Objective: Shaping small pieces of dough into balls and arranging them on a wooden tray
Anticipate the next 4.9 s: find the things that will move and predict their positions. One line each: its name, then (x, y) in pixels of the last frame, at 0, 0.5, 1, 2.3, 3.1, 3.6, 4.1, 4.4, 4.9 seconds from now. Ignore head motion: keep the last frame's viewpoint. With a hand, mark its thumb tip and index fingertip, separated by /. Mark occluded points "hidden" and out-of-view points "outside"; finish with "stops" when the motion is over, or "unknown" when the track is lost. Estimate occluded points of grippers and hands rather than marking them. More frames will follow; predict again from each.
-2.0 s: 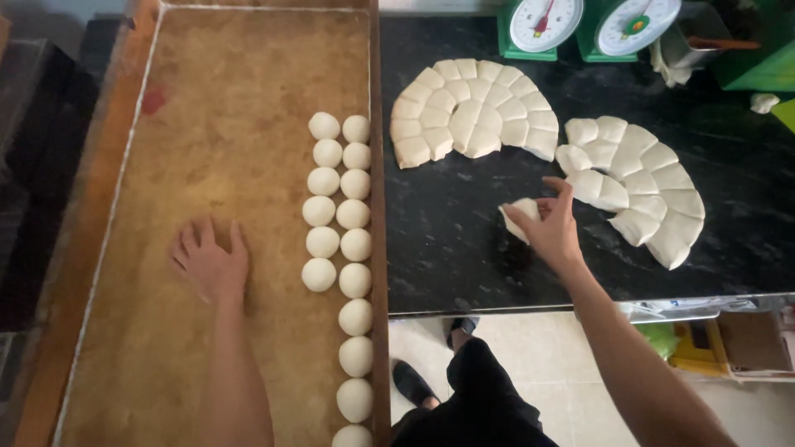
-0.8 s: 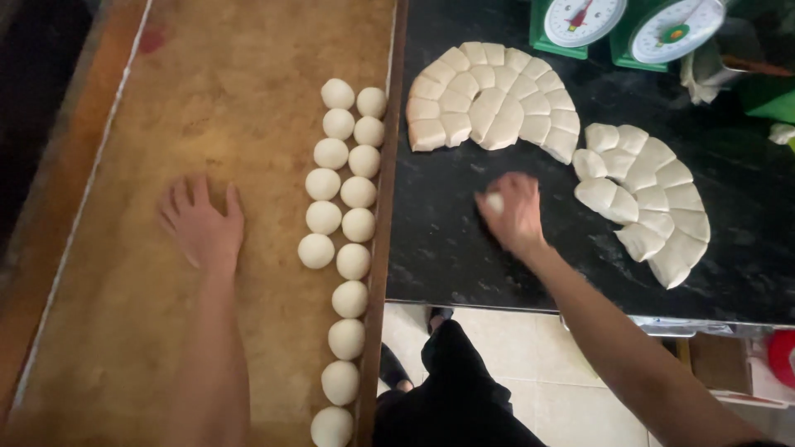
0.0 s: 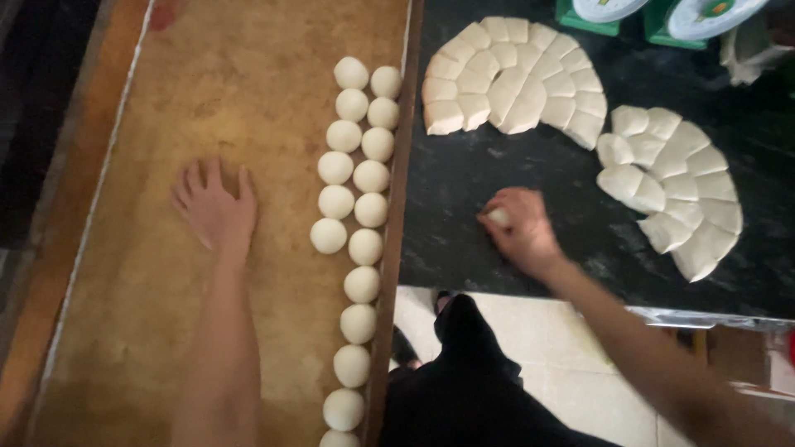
small white dough piece: (503, 219) (517, 197) (535, 170) (311, 71) stops
small white dough piece: (442, 118) (442, 118) (442, 118) (442, 118) (479, 175) (497, 186) (486, 188) (527, 190) (526, 185)
right hand: (482, 219)/(491, 209) (498, 193)/(509, 185) (513, 164)/(526, 154) (465, 102)/(468, 106) (472, 171)/(503, 164) (470, 170)/(485, 176) (452, 182)/(469, 178) (506, 179)/(518, 183) (504, 174)/(520, 176)

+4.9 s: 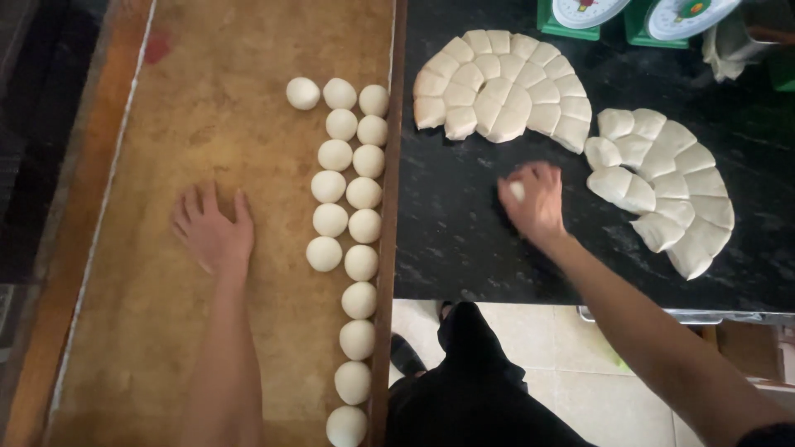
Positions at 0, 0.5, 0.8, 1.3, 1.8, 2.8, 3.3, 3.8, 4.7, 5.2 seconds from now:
small white dough piece: (519, 190) (518, 190) (492, 216) (516, 207) (519, 198) (307, 121) stops
small white dough piece: (512, 119) (512, 119) (512, 119) (512, 119) (512, 119) (512, 119) (514, 113) (525, 215) (482, 225) (487, 225)
right hand: (497, 180)/(512, 182) (496, 181)/(511, 185) (471, 215)/(481, 211) (497, 204)/(505, 199) (506, 218)/(523, 180) (489, 138)/(495, 134) (492, 103)/(518, 115) (509, 209)/(515, 199) (455, 222)/(465, 220) (464, 223)/(473, 221)

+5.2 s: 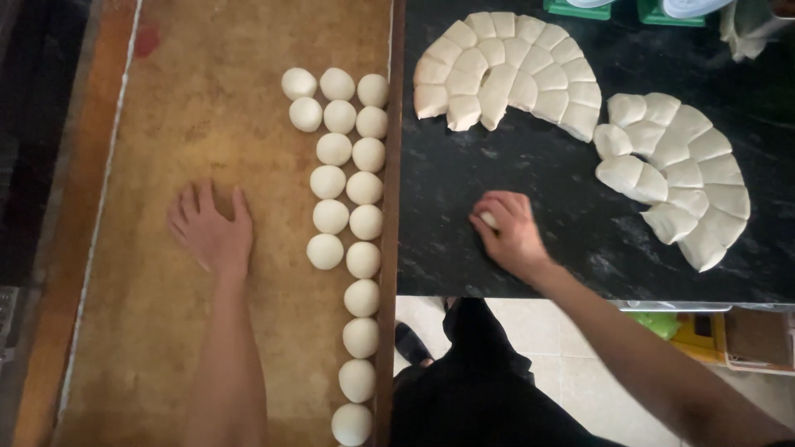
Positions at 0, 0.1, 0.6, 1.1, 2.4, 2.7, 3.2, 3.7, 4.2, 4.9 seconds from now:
small white dough piece: (492, 220) (515, 200) (517, 181) (524, 162) (296, 142) stops
small white dough piece: (496, 99) (496, 99) (496, 99) (496, 99) (496, 99) (496, 99) (492, 91) (534, 191) (490, 223) (519, 162)
right hand: (469, 217)/(477, 215) (495, 195)/(503, 191) (498, 175)/(510, 173) (505, 152)/(516, 150) (298, 159)/(286, 127) (386, 106)/(388, 91) (463, 81)/(491, 92) (515, 194)/(561, 171) (459, 223)/(474, 220) (494, 154)/(510, 153)

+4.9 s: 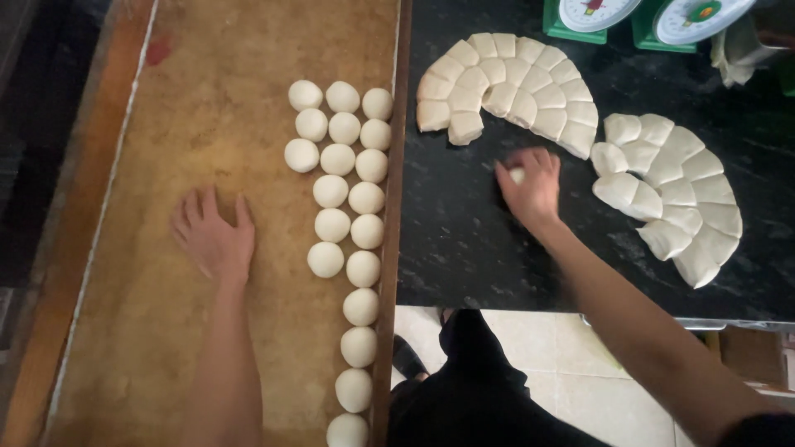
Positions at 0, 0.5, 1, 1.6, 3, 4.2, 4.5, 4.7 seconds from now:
small white dough piece: (519, 175) (513, 172) (503, 167) (486, 200) (292, 185) stops
small white dough piece: (465, 128) (465, 128) (465, 128) (465, 128) (465, 128) (481, 205) (514, 184) (470, 198)
right hand: (495, 166)/(511, 166) (487, 163)/(506, 159) (477, 161)/(493, 155) (459, 196)/(470, 194) (387, 141)/(388, 128) (452, 201)/(468, 196) (488, 177)/(506, 176) (437, 197)/(457, 195)

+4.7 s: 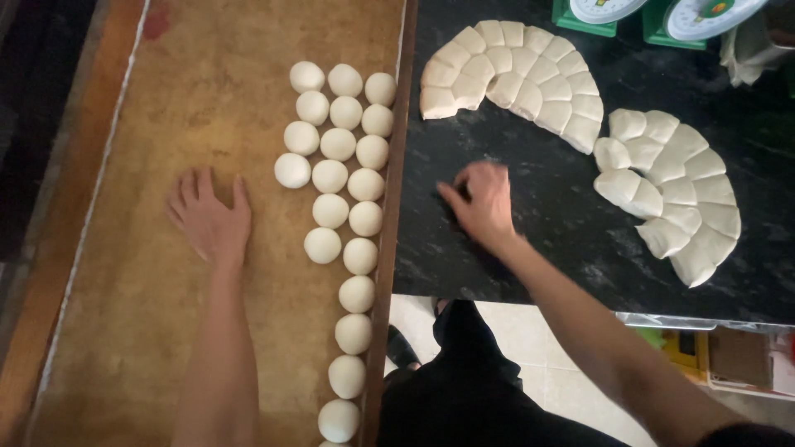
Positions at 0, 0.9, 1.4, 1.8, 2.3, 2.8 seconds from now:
small white dough piece: (472, 190) (486, 162) (481, 167) (504, 151) (409, 178) (290, 203)
right hand: (439, 188)/(459, 186) (453, 156)/(472, 156) (449, 162)/(467, 160) (482, 140)/(493, 142) (402, 201)/(406, 155) (322, 194)/(308, 164)

